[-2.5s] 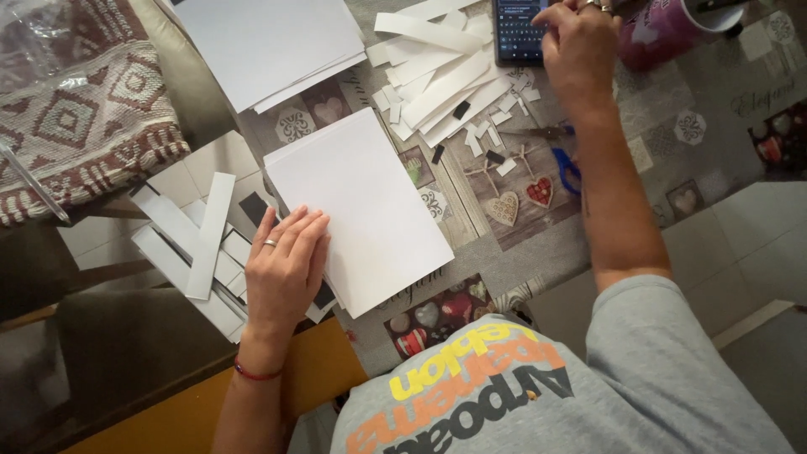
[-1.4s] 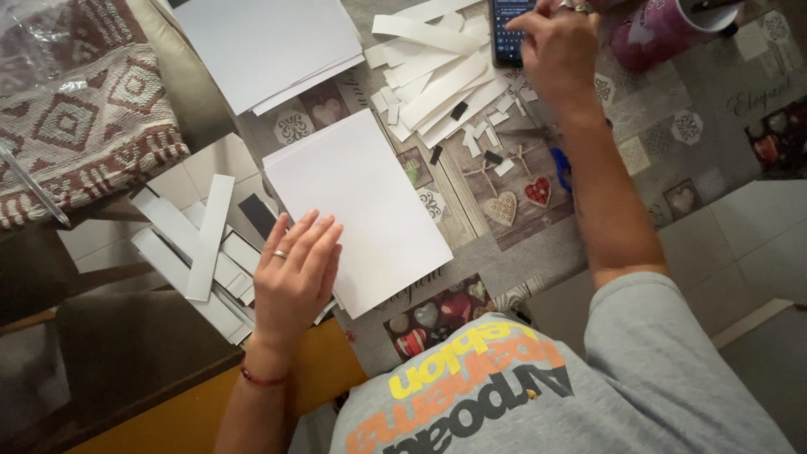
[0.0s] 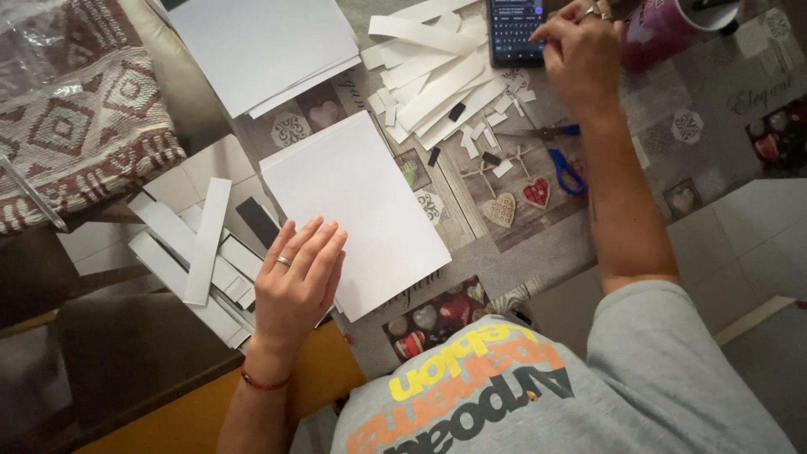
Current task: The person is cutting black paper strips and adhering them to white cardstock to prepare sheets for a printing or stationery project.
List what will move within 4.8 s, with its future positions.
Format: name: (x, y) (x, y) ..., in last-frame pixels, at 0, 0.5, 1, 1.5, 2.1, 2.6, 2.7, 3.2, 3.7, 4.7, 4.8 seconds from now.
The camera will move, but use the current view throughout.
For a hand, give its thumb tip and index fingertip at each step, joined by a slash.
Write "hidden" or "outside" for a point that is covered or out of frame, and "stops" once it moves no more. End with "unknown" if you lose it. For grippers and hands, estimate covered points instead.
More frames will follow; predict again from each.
right hand: (546, 40)/(535, 36) (558, 32)/(546, 17) (533, 33)/(521, 10) (534, 34)/(518, 11) (521, 43)/(503, 28) (541, 43)/(526, 38) (539, 43)/(525, 37) (553, 27)/(539, 3) (544, 29)/(525, 7) (552, 22)/(552, 4) (551, 22)/(553, 6)

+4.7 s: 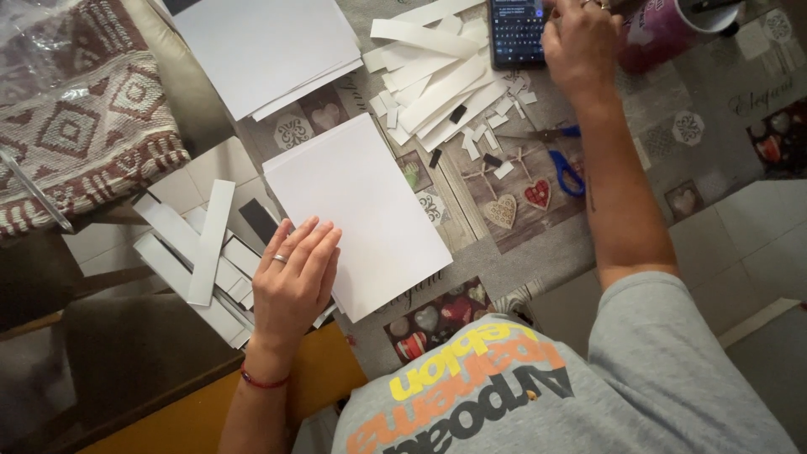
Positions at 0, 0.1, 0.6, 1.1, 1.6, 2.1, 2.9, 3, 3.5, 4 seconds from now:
right hand: (551, 24)/(552, 6) (551, 23)/(553, 8) (557, 26)/(551, 7) (552, 28)/(551, 18) (557, 24)/(555, 23) (542, 24)/(552, 18) (523, 15)/(539, 26) (534, 21)/(542, 22) stops

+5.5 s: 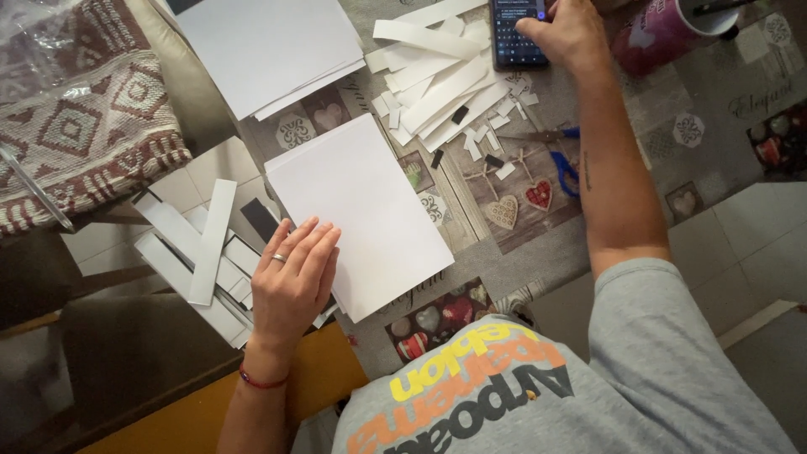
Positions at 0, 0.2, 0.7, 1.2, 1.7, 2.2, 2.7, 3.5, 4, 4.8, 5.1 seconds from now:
left hand: (334, 246)/(338, 233) (334, 246)/(338, 233) (332, 245)/(337, 233) (333, 247)/(338, 234) (333, 246)/(337, 233) (333, 247)/(338, 234) (333, 246)/(337, 233) (332, 247)/(336, 234) (321, 244)/(324, 232) (108, 244)/(99, 230) (119, 255)/(112, 235)
right hand: (517, 24)/(538, 28) (518, 26)/(541, 24) (501, 34)/outside (521, 51)/(547, 8) (523, 39)/(540, 21) (532, 35)/(543, 22) (526, 18)/(542, 26) (555, 13)/(564, 17) (548, 21)/(542, 21) (255, 221)/(221, 218) (214, 224)/(202, 217)

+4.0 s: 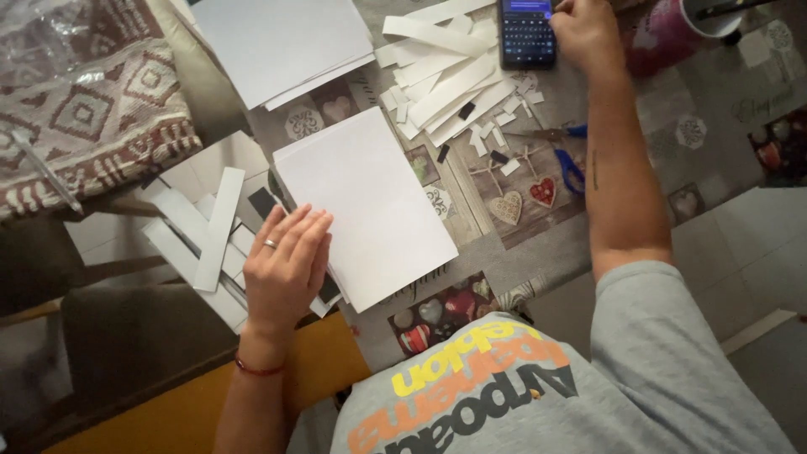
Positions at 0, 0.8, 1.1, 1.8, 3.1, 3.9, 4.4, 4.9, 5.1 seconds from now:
white-backed paper strip: (219, 230) (219, 230) (205, 228) (317, 204) (210, 219) (220, 223) (258, 216) (288, 204) (364, 205)
left hand: (327, 231)/(330, 219) (117, 224)/(110, 210) (128, 235)/(122, 215) (292, 233)/(284, 215) (181, 267)/(178, 249) (179, 279)/(180, 264) (217, 270)/(221, 253) (264, 262)/(261, 234) (331, 249)/(332, 222)
right hand: (554, 21)/(548, 21) (262, 208)/(228, 204) (220, 211)/(208, 204) (343, 179)/(332, 171) (544, 38)/(556, 26) (545, 42)/(560, 24) (504, 54)/outside (544, 50)/(558, 5) (413, 172)/(413, 136)

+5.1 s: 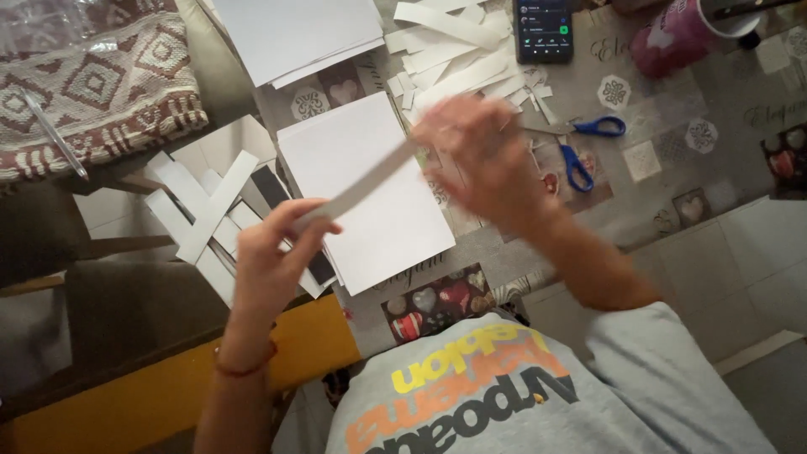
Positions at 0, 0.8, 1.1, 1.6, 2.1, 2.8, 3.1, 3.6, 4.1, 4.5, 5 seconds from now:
white-backed paper strip: (363, 185) (375, 202) (381, 205) (391, 205) (367, 225) (344, 167) (344, 167) (344, 167) (344, 167) (344, 167) (351, 166)
left hand: (328, 229)/(330, 202) (358, 220)/(375, 182) (374, 236)/(380, 184) (396, 244)/(397, 192) (321, 228)/(336, 204) (395, 296)/(396, 231) (353, 258)/(376, 217) (392, 280)/(351, 209) (301, 201)/(274, 169) (300, 200)/(279, 169) (335, 227)/(285, 179)
right hand: (414, 157)/(416, 120) (374, 210)/(367, 200) (378, 223)/(374, 205) (397, 224)/(394, 212) (435, 193)/(428, 191) (359, 130)/(332, 111) (329, 112)/(292, 104) (361, 93)/(320, 51) (399, 126)/(395, 75) (398, 124)/(390, 68) (421, 159)/(406, 100)

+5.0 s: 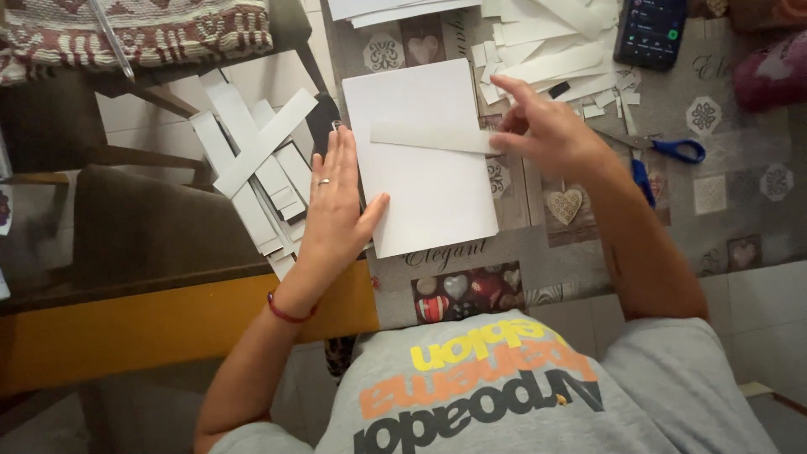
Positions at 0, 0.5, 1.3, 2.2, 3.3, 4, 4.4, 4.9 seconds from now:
white-backed paper strip: (435, 137) (425, 126) (418, 124) (420, 124) (420, 124) (494, 120) (611, 120) (587, 114)
blue-handled scissors: (636, 146) (636, 146) (636, 146) (636, 146) (636, 146) (636, 146) (636, 146) (641, 163)
left hand: (386, 196)/(348, 133) (386, 196)/(349, 136) (386, 195)/(367, 142) (386, 195)/(363, 140) (386, 196)/(362, 139) (480, 183)/(499, 153) (515, 147)/(522, 145) (513, 114)/(509, 121)
right hand: (494, 145)/(492, 77) (486, 105)/(487, 53) (481, 101)/(484, 55) (480, 106)/(492, 49) (478, 106)/(489, 49) (514, 187)/(560, 130) (634, 173)/(662, 140) (661, 192)/(669, 155)

